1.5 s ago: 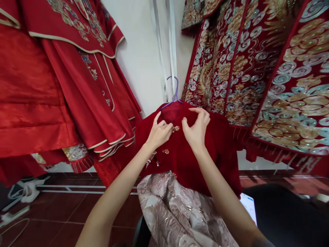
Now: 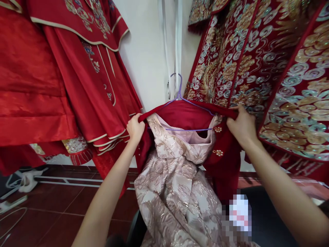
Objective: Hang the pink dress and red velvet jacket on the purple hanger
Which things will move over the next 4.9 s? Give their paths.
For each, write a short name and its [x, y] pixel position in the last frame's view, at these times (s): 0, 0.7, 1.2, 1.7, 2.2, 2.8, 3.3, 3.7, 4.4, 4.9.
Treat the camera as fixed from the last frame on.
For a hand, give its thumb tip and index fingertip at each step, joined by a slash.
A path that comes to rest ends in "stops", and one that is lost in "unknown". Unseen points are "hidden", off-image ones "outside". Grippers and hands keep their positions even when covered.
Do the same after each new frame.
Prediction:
red velvet jacket: [216, 151] [220, 169] [144, 159] stops
left hand: [142, 121]/[144, 114] [143, 143]/[146, 137] [149, 115]/[149, 119] [146, 138]/[146, 142] [148, 122]/[150, 122] [148, 122]/[149, 121] [159, 130]/[161, 130] [145, 129]/[147, 129] [136, 127]/[137, 128] [155, 116]/[154, 118]
right hand: [229, 118]/[229, 109] [221, 147]/[217, 138] [223, 117]/[220, 117] [230, 150]/[227, 149] [241, 133]/[237, 134] [248, 141]/[246, 145] [216, 104]/[213, 105] [214, 110]/[211, 108] [212, 102]/[210, 102] [203, 107]/[202, 107]

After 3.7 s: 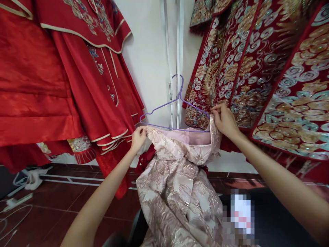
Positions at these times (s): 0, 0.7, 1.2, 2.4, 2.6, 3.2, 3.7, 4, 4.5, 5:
red velvet jacket: [145, 158] [145, 158] [145, 158] [145, 159] [219, 164] [191, 124] [192, 120] [190, 119] [196, 132] [191, 144]
pink brocade dress: [178, 187] [180, 186] [182, 188] [178, 203] stops
left hand: [147, 129]/[149, 130] [138, 128]/[139, 129] [157, 116]/[156, 119] [143, 155]/[145, 155] [144, 145]/[143, 145] [142, 112]/[140, 112] [154, 128]/[153, 125] [161, 131]/[160, 128] [171, 133]/[172, 127] [174, 133]/[174, 131]
right hand: [215, 111]/[213, 109] [213, 103]/[211, 104] [205, 108]/[204, 108] unknown

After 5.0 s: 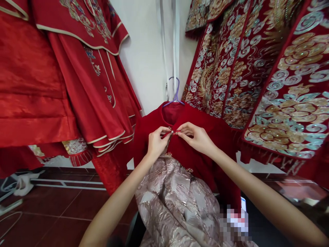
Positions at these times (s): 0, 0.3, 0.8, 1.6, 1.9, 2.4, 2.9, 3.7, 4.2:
red velvet jacket: [188, 144] [186, 144] [186, 145] [194, 134] [193, 138] [189, 140] [187, 139] [185, 140] [184, 140]
left hand: [171, 133]/[171, 131] [170, 135]/[172, 132] [175, 134]/[173, 133] [177, 138]/[177, 133] [167, 143]/[174, 137] [160, 143]/[171, 141] [157, 146]/[151, 142] [155, 145]/[154, 141] [156, 146]/[155, 144]
right hand: [180, 134]/[179, 131] [178, 133]/[176, 130] [178, 132]/[177, 129] [180, 137]/[184, 124] [174, 160]/[179, 146] [170, 164]/[168, 153] [164, 152]/[161, 148] [158, 143]/[155, 140] [159, 144]/[156, 142]

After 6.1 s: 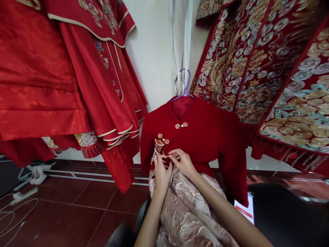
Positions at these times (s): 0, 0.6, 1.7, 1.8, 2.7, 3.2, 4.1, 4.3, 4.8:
left hand: [170, 161]/[168, 157] [168, 158]/[165, 155] [167, 156]/[165, 153] [166, 156]/[165, 153] [165, 157]/[164, 155] [167, 158]/[165, 156] [163, 157]/[163, 156] [161, 154]/[162, 153] [163, 138]/[163, 137]
right hand: [170, 156]/[168, 154] [172, 156]/[167, 154] [169, 153]/[166, 151] [169, 153]/[166, 151] [174, 156]/[171, 154] [171, 157]/[168, 153] [172, 159]/[170, 158] [173, 160]/[173, 160] [177, 160]/[177, 160]

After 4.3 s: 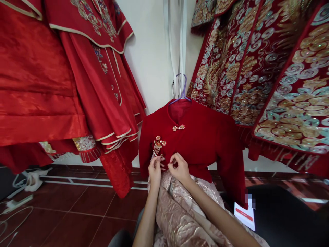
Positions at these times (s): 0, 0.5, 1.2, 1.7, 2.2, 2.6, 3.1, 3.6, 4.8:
red velvet jacket: [191, 141] [192, 140] [192, 139] [193, 140] [195, 139] [197, 141] [199, 140] [197, 145] [152, 159]
pink brocade dress: [185, 211] [185, 211] [185, 211] [185, 211] [185, 211] [185, 211] [185, 211] [185, 211] [187, 181]
left hand: [160, 157]/[161, 157] [161, 142]/[161, 141] [164, 141]/[163, 141] [163, 141]/[162, 142] [166, 134]/[170, 139] [182, 129]/[181, 127] [182, 127]/[181, 128] [159, 126]/[155, 111] [143, 118]/[146, 116]
right hand: [172, 164]/[172, 164] [176, 164]/[176, 163] [176, 164]/[175, 163] [175, 164]/[175, 163] [175, 163]/[175, 163] [175, 164]/[175, 163] [180, 162]/[178, 162] [192, 129]/[198, 112] [227, 121]/[224, 115]

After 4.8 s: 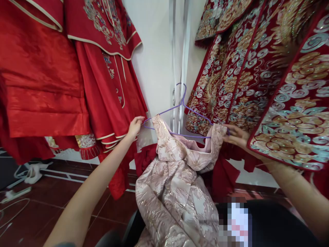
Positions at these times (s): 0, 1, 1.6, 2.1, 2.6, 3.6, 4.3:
pink brocade dress: [177, 187] [177, 192] [178, 194] [177, 193] [179, 191] [176, 194] [177, 193]
left hand: [143, 122]/[147, 119] [146, 136]/[145, 140] [157, 126]/[159, 125] [155, 126]/[157, 124] [160, 131]/[164, 132] [145, 134]/[145, 135] [157, 122]/[157, 120]
right hand: [224, 131]/[221, 125] [231, 127]/[228, 127] unknown

